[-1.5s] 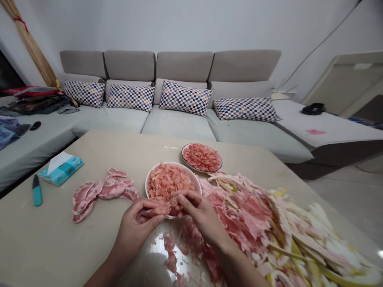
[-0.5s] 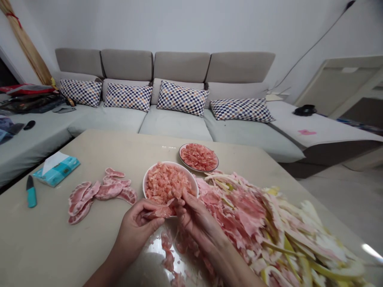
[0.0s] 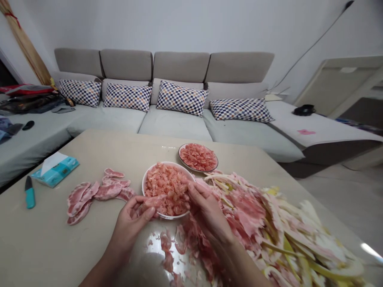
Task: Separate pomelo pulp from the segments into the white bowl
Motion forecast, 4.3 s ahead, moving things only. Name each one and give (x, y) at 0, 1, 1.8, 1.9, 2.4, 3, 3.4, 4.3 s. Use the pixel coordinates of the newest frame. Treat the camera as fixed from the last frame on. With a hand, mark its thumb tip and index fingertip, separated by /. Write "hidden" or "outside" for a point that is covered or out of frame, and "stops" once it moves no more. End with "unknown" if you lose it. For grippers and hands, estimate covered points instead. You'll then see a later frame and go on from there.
pink pomelo segment: (151, 203) (154, 198) (143, 189) (141, 195) (137, 200) (139, 200) (140, 202) (149, 208)
left hand: (154, 207)/(151, 202) (168, 194)/(170, 194) (148, 193)/(142, 177) (146, 198)/(141, 184) (141, 201)/(137, 184) (145, 206)/(140, 185) (145, 208)/(142, 189) (153, 216)/(153, 200)
right hand: (186, 186)/(181, 185) (178, 190)/(175, 193) (185, 238)/(182, 248) unknown

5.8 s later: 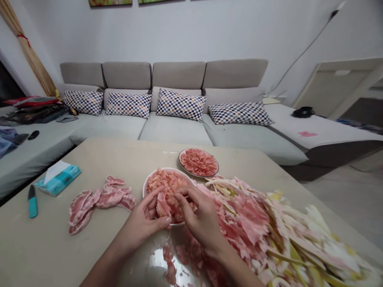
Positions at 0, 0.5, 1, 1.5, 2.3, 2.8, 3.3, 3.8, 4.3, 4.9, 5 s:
pink pomelo segment: (162, 206) (157, 200) (153, 206) (150, 198) (152, 193) (156, 194) (152, 191) (144, 190) (152, 195) (132, 187) (134, 188)
left hand: (171, 217)/(165, 187) (168, 211)/(164, 187) (164, 204)/(166, 200) (160, 198)/(161, 184) (147, 183)/(153, 173) (142, 183)/(154, 175) (144, 185)/(153, 180) (145, 190)/(140, 186) (143, 189)/(158, 182) (124, 181)/(130, 177) (125, 181)/(130, 179)
right hand: (178, 195)/(174, 201) (182, 188)/(179, 196) (167, 199)/(166, 207) (200, 208)/(208, 228) (175, 271)/(184, 276) unknown

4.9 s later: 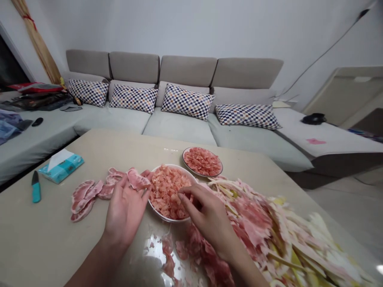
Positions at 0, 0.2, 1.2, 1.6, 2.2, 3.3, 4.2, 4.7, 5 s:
pink pomelo segment: (138, 180) (140, 181) (159, 191) (162, 203) (158, 210) (154, 232) (153, 232) (156, 229) (151, 215)
left hand: (130, 174)/(136, 170) (131, 174)/(136, 172) (156, 188)/(159, 172) (151, 201)/(165, 191) unknown
right hand: (183, 195)/(179, 197) (182, 192)/(185, 202) (173, 213)/(163, 204) (170, 216)/(163, 212) (165, 225)/(158, 225) (167, 231)/(163, 241) (161, 227)/(159, 236) (167, 218)/(163, 223) (163, 209)/(160, 217)

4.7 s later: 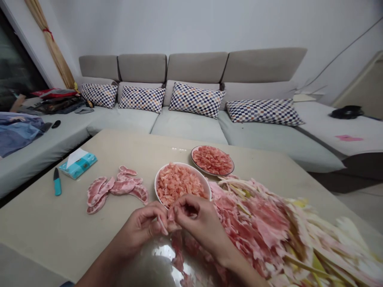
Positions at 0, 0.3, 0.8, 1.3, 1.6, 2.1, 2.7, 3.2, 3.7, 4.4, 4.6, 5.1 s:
pink pomelo segment: (166, 222) (161, 210) (162, 215) (161, 216) (158, 216) (158, 209) (159, 209) (161, 212) (162, 216) (156, 212) (156, 213) (163, 227)
thin pink membrane piece: hidden hidden hidden (182, 207) (197, 193) (162, 252) stops
left hand: (162, 218)/(163, 227) (154, 205)/(162, 192) (170, 216)/(168, 211) (166, 218)/(169, 213) (163, 218)/(164, 210) (162, 212)/(160, 205) (163, 212)/(162, 200) (165, 217)/(166, 202) (164, 218)/(167, 206) (165, 219)/(162, 196) (166, 223)/(164, 199) (171, 241)/(172, 216)
right hand: (176, 213)/(172, 218) (172, 204)/(169, 211) (177, 202)/(175, 213) (188, 195)/(185, 205) (201, 189)/(197, 196) (180, 234)/(178, 227) (174, 218)/(164, 220) (177, 220)/(175, 227) (175, 223)/(172, 228) (172, 222)/(167, 228) (171, 222)/(169, 229) (188, 205)/(182, 208)

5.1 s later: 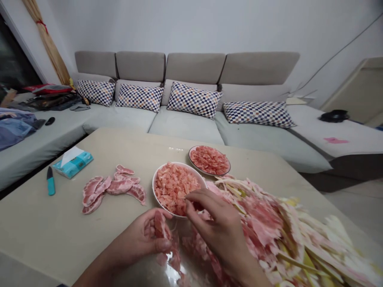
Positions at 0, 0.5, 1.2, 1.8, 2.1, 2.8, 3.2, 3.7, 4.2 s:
pink pomelo segment: (161, 227) (157, 215) (154, 209) (153, 216) (151, 215) (151, 215) (151, 216) (151, 210) (151, 207)
left hand: (170, 242)/(171, 216) (159, 216)/(162, 199) (159, 214)/(155, 195) (163, 221)/(161, 213) (161, 218)/(160, 211) (162, 217)/(159, 211) (162, 217)/(160, 212) (153, 206)/(154, 199) (155, 205)/(156, 196)
right hand: (187, 204)/(180, 208) (188, 228)/(177, 233) (161, 226)/(160, 215) (166, 219)/(161, 219) (165, 214)/(159, 213) (166, 211)/(165, 210) (166, 210)/(166, 211) (174, 197)/(171, 199) (169, 207)/(167, 192)

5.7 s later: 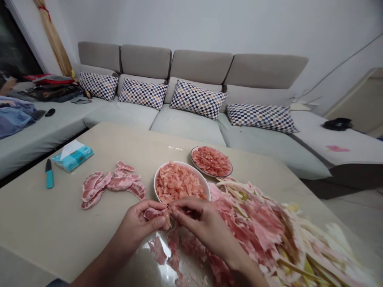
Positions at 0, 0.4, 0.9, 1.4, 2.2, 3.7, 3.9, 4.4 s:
pink pomelo segment: (157, 216) (160, 222) (156, 212) (155, 213) (154, 214) (149, 216) (149, 213) (165, 202)
left hand: (167, 218)/(166, 210) (167, 224)/(169, 218) (161, 210)/(162, 206) (166, 216)/(164, 209) (165, 215)/(165, 210) (159, 209)/(161, 211) (162, 213)/(163, 207) (180, 196)/(182, 197)
right hand: (174, 210)/(169, 213) (180, 217)/(175, 227) (184, 201)/(177, 191) (166, 221)/(164, 219) (169, 218)/(163, 210) (171, 209)/(167, 211) (167, 211)/(166, 212) (182, 201)/(179, 201)

